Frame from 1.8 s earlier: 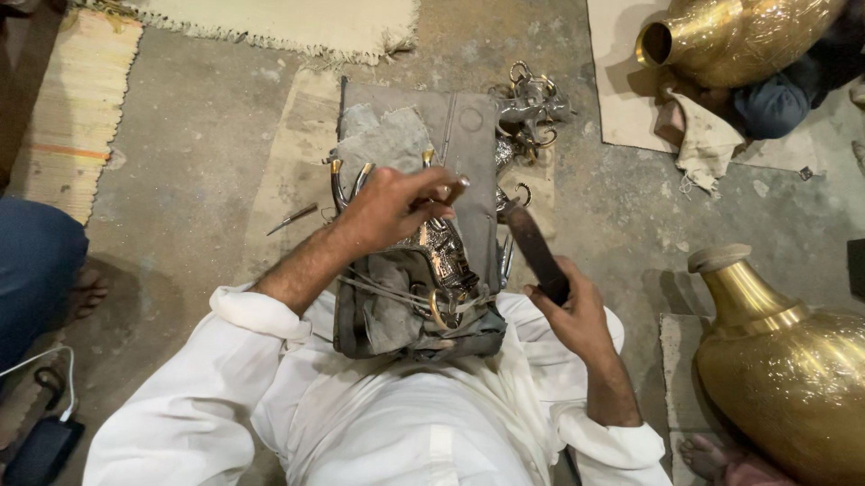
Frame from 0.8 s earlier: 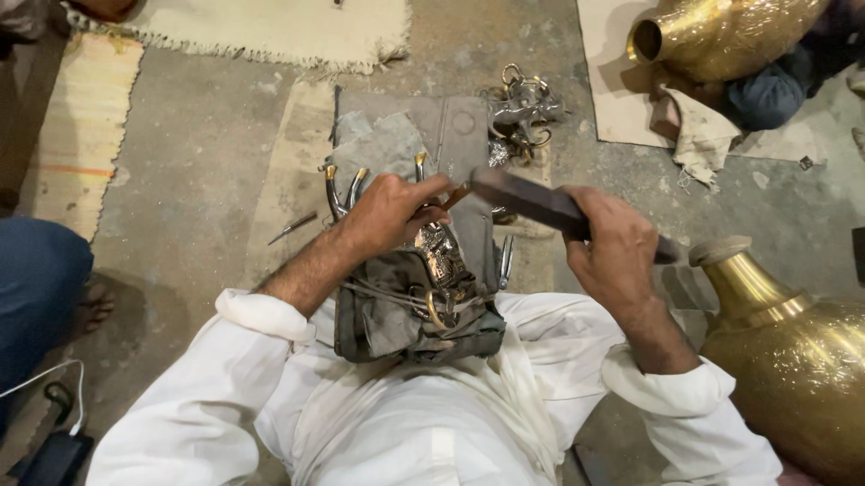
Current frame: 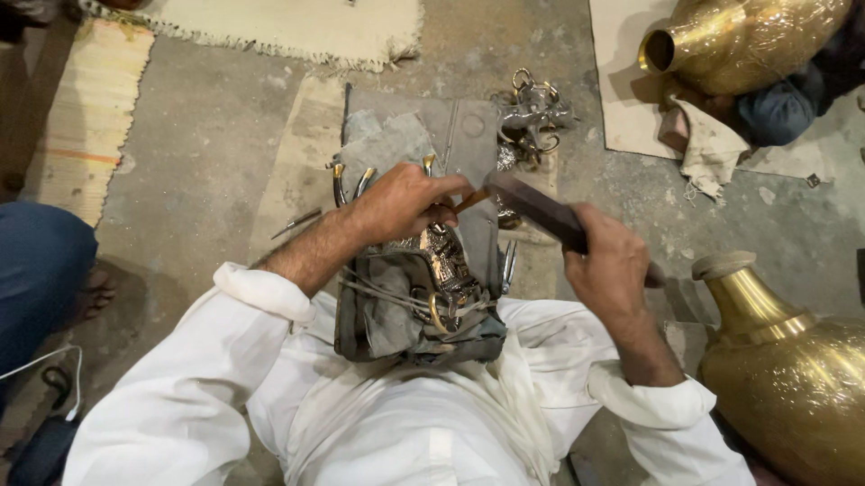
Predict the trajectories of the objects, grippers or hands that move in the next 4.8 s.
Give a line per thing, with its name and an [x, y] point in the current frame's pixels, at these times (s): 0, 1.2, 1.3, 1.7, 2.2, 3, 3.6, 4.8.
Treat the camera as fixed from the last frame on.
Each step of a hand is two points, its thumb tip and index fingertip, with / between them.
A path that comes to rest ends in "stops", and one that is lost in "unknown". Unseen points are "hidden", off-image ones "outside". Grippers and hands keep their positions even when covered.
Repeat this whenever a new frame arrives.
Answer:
dark wooden striking stick: [573, 229] [564, 243] [571, 244] [585, 256] [577, 271] [553, 281] [598, 292] [516, 310]
small brown chisel: [464, 205] [467, 213] [469, 215] [471, 219] [471, 222] [473, 230] [479, 231] [452, 170]
left hand: [456, 222]/[462, 197] [453, 229]/[473, 202] [454, 228]/[468, 206] [455, 231]/[474, 210] [456, 232]/[483, 212] [459, 241]/[485, 224] [459, 240]/[488, 227] [451, 193]/[453, 163]
right hand: [567, 235]/[576, 208] [552, 252]/[569, 240] [550, 260]/[565, 238] [548, 263]/[576, 239] [539, 276]/[559, 260] [546, 290]/[567, 274] [551, 294]/[576, 270] [492, 326]/[500, 306]

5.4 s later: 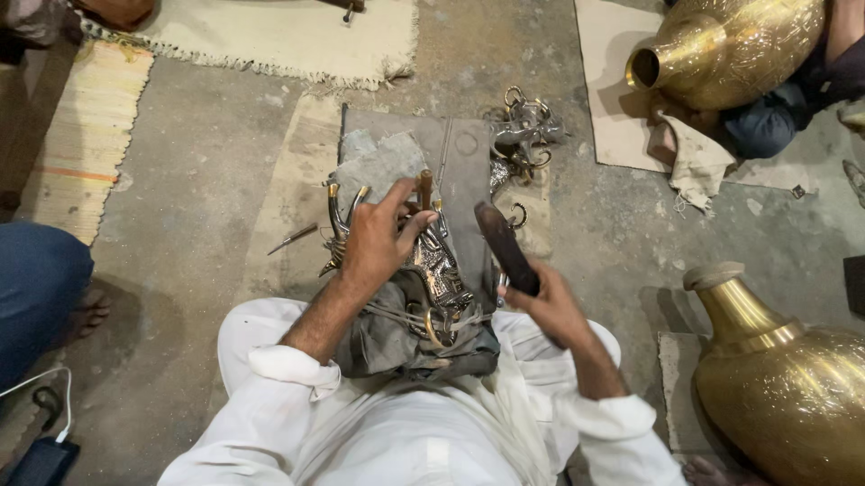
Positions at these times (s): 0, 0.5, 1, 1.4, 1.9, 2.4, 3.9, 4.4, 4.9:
dark wooden striking stick: [518, 269] [539, 144] [554, 158] [545, 145] [568, 151] [553, 158] [573, 153] [562, 181] [572, 171]
small brown chisel: [424, 198] [423, 193] [427, 197] [431, 194] [417, 190] [437, 204] [440, 195] [441, 203] [440, 206]
left hand: [434, 214]/[416, 186] [433, 207]/[418, 179] [431, 214]/[416, 196] [443, 212]/[428, 180] [428, 204]/[413, 182] [443, 221]/[436, 192] [445, 213]/[433, 182] [445, 224]/[437, 192] [444, 223]/[437, 191]
right hand: [500, 293]/[507, 266] [545, 168]/[523, 133] [550, 168]/[534, 138] [557, 172]/[539, 142] [557, 165]/[536, 137] [565, 183]/[552, 150] [574, 168]/[572, 136] [565, 203]/[557, 166] [581, 193]/[564, 163]

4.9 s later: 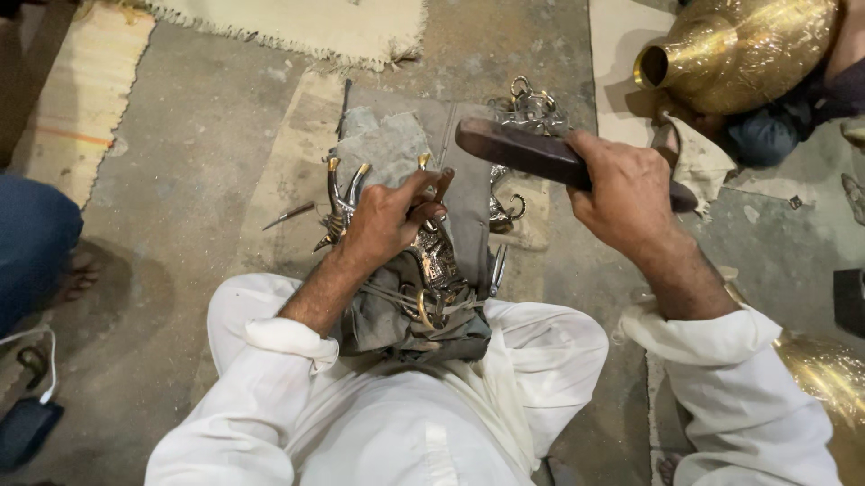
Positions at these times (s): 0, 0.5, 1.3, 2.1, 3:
dark wooden striking stick: [573, 165] [578, 181] [570, 146] [571, 165] [570, 149]
right hand: [581, 188]/[566, 156] [575, 187]/[565, 157] [568, 172]/[573, 135] [575, 184]/[564, 150] [575, 181]/[570, 148]

